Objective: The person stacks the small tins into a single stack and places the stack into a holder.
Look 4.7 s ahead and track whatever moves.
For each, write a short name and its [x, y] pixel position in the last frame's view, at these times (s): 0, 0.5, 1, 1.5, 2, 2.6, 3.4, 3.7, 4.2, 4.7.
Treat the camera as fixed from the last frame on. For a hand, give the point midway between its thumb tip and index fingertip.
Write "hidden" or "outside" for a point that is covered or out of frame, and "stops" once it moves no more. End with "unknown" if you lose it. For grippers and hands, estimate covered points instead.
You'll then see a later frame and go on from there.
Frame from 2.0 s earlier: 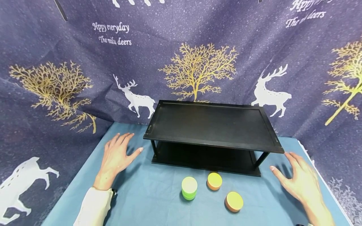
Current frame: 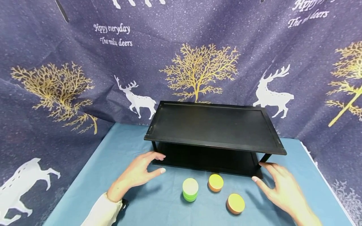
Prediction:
orange round tin: [235, 203] [235, 203] [235, 203] [235, 203] [235, 203] [235, 203] [235, 204] [235, 202] [233, 196] [228, 193]
left hand: [164, 165] [174, 175] [182, 183] [189, 190] [191, 193] stops
right hand: [257, 173] [253, 175] [245, 181] [238, 191] [236, 204] [236, 207] [233, 206] [233, 204] [231, 200] [227, 196]

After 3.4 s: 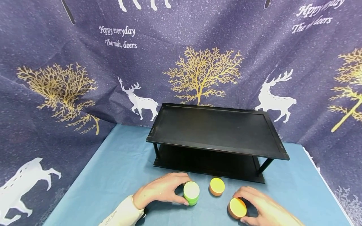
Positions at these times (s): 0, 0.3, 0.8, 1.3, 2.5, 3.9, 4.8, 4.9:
orange round tin: [237, 208] [237, 206] [235, 200] [230, 197] [219, 190] [204, 186] [194, 185] [194, 185]
right hand: [235, 210] [234, 208] [233, 204] [229, 200] [218, 193] [202, 189] [193, 188] [193, 188]

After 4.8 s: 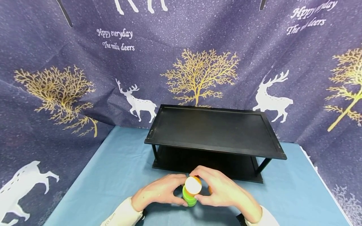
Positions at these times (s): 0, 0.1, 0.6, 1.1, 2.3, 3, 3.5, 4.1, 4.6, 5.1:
right hand: [192, 189] [191, 188] [190, 190] [189, 190] [195, 190] [205, 190] [209, 189] [213, 189] stops

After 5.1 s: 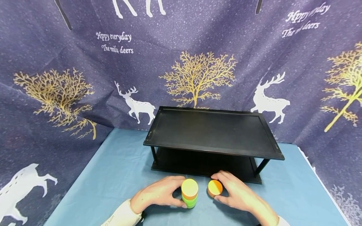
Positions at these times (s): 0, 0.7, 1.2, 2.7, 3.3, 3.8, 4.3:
orange round tin: [215, 188] [214, 189] [215, 188] [216, 183] [214, 181] [213, 179] [211, 178]
right hand: [213, 190] [213, 191] [213, 190] [214, 185] [212, 183] [210, 181] [209, 179]

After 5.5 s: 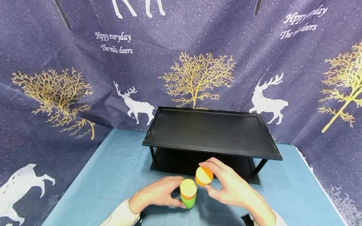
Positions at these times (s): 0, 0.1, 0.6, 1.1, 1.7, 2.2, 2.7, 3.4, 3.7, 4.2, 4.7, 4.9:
orange round tin: [204, 176] [203, 176] [200, 177] [195, 179] [192, 181] [190, 182] stops
right hand: [202, 178] [201, 178] [198, 178] [193, 181] [190, 183] [188, 184] [187, 185] [186, 185] [186, 185] [187, 185] [187, 189] [188, 191]

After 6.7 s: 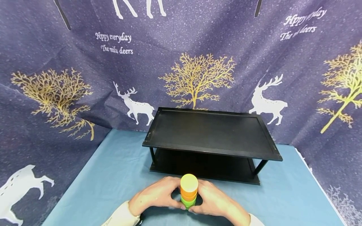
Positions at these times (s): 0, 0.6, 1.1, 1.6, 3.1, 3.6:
green round tin: [188, 203] [189, 203] [189, 202] [189, 201] [193, 199] [195, 196]
orange round tin: [189, 198] [189, 197] [189, 197] [190, 196] [194, 192] [196, 188]
orange round tin: [189, 185] [189, 184] [190, 183] [190, 182] [195, 178] [197, 173]
right hand: [185, 200] [185, 201] [185, 201] [186, 200] [191, 200] [193, 198]

